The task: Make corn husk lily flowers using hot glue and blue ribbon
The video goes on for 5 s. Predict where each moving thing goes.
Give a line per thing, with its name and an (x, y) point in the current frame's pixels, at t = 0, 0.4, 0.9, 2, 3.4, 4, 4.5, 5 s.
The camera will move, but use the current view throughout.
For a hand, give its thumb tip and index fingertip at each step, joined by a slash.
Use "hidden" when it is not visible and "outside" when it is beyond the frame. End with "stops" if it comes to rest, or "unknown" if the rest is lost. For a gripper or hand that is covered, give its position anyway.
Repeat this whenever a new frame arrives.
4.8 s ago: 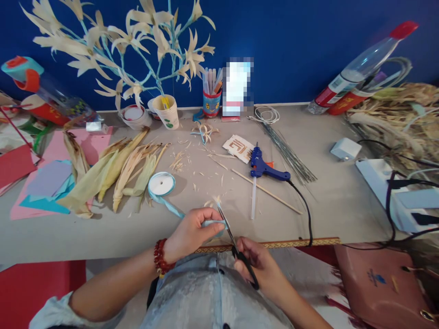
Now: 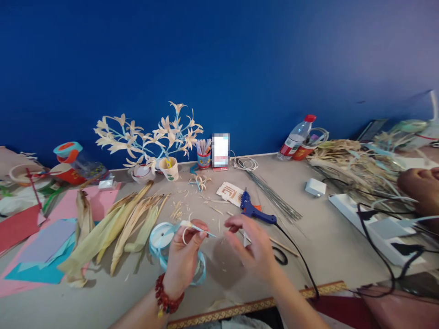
corn husk lily with blue stem: (191, 228) (191, 225) (192, 225) (238, 189) (181, 224) (184, 225) stops
blue hot glue gun: (250, 209) (248, 208) (256, 196) (254, 204) (239, 235) stops
white card with brown print: (230, 193) (230, 193) (231, 187) (242, 185) (234, 187) stops
left hand: (205, 232)/(203, 233) (204, 229)/(201, 231) (204, 230)/(202, 231) (249, 196)/(244, 192) (192, 220)/(191, 221) (195, 221)/(195, 221) stops
right hand: (230, 231)/(228, 225) (263, 219)/(253, 207) (265, 201)/(256, 196) (266, 206)/(260, 204) (234, 238)/(233, 239) (233, 241)/(236, 239) stops

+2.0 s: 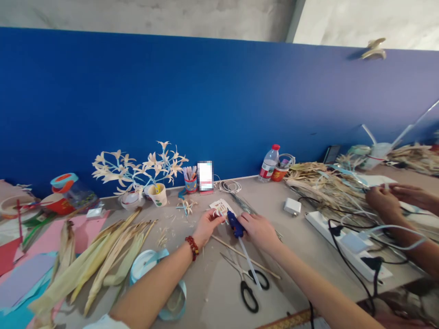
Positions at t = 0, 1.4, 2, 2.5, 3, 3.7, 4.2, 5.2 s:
corn husk lily with blue stem: (219, 211) (158, 244) (161, 245) (161, 245) (162, 245) (161, 245) (161, 245) (158, 242)
blue hot glue gun: (236, 226) (209, 251) stops
left hand: (227, 216)/(225, 214) (171, 241)/(170, 242) (173, 243)/(173, 242) (173, 243)/(173, 241) (173, 243)/(173, 242) (173, 243)/(173, 243) (173, 242)/(172, 243) (170, 242)/(169, 241)
right hand: (247, 226)/(241, 224) (208, 256)/(206, 257) (208, 261)/(210, 258) (208, 261)/(211, 259) stops

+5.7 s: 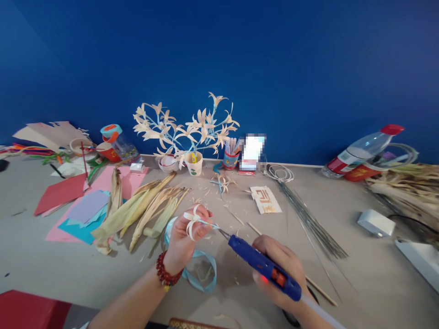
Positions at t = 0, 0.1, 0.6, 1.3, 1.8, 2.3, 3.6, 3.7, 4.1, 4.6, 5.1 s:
corn husk lily with blue stem: (196, 219) (196, 218) (190, 214) (199, 216) (198, 217) (198, 216) (191, 215) (192, 216) (193, 220) (192, 216) (191, 211)
blue hot glue gun: (263, 266) (262, 266) (249, 243) (278, 213) (279, 217) stops
wooden stick: (292, 263) (292, 263) (292, 263) (292, 263) (282, 265) (289, 264) (232, 235) (233, 234) (236, 234) (237, 237) (268, 235)
left hand: (209, 224)/(206, 225) (209, 224)/(206, 225) (204, 222)/(199, 226) (209, 225)/(203, 224) (209, 226)/(203, 225) (207, 226)/(201, 227) (203, 219)/(197, 221) (203, 220)/(199, 222) (205, 222)/(201, 223) (203, 219)/(198, 219) (203, 215)/(198, 217)
right hand: (255, 268)/(259, 265) (255, 267)/(258, 265) (251, 249)/(250, 242) (287, 220)/(278, 208) (283, 256)/(280, 253) (293, 255)/(291, 257) (250, 242)/(239, 235) (250, 243)/(239, 234) (250, 243)/(239, 233) (246, 242)/(237, 238) (258, 238)/(257, 240)

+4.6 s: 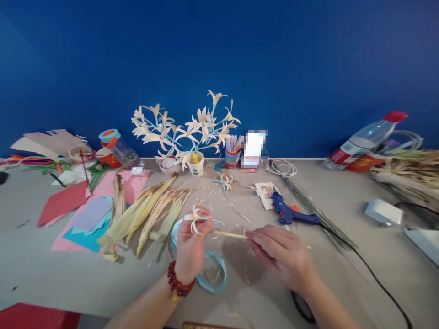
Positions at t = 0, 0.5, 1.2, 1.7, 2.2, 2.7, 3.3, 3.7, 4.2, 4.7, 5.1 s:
corn husk lily with blue stem: (198, 218) (197, 213) (185, 206) (193, 209) (197, 213) (202, 217) stops
wooden stick: (248, 238) (282, 240) (258, 252) (257, 230) (242, 238) (246, 233) (251, 232) (254, 233) (258, 234) (260, 235) (262, 235)
left hand: (210, 220)/(205, 220) (209, 216)/(205, 219) (198, 210)/(194, 212) (205, 213)/(199, 217) (209, 216)/(205, 220) (214, 222)/(208, 222) (216, 221)/(213, 222) (216, 222)/(214, 222) (217, 223)/(216, 222) stops
right hand: (255, 240)/(246, 237) (268, 236)/(267, 238) (283, 237)/(258, 222) (265, 231)/(256, 216) (255, 241)/(240, 231) (255, 241)/(242, 229) (257, 241)/(245, 230) stops

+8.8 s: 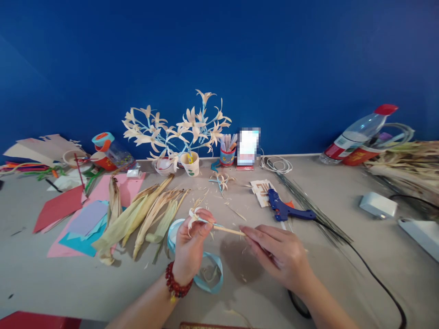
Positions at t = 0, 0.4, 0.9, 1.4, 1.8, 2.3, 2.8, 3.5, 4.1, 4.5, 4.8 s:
corn husk lily with blue stem: (196, 218) (196, 217) (196, 217) (196, 217) (196, 217) (196, 217) (196, 219) (199, 226) (186, 213) (174, 210) (191, 210)
wooden stick: (246, 234) (246, 234) (245, 234) (245, 234) (245, 234) (245, 234) (246, 234) (245, 233) (266, 232) (270, 232) (256, 227)
left hand: (211, 222)/(211, 224) (210, 222)/(211, 224) (211, 222)/(210, 223) (210, 221)/(211, 223) (211, 222)/(210, 223) (210, 222)/(211, 222) (211, 222)/(211, 223) (213, 226)/(214, 232) (197, 217)/(197, 222) (183, 216)/(183, 218) (197, 216)/(196, 216)
right hand: (254, 239)/(239, 229) (253, 238)/(240, 229) (254, 239)/(240, 229) (252, 238)/(239, 231) (252, 239)/(240, 232) (251, 238)/(239, 233) (248, 234)/(241, 240) (251, 234)/(240, 233) (254, 226)/(250, 227) (256, 224)/(253, 227) (256, 223)/(257, 228)

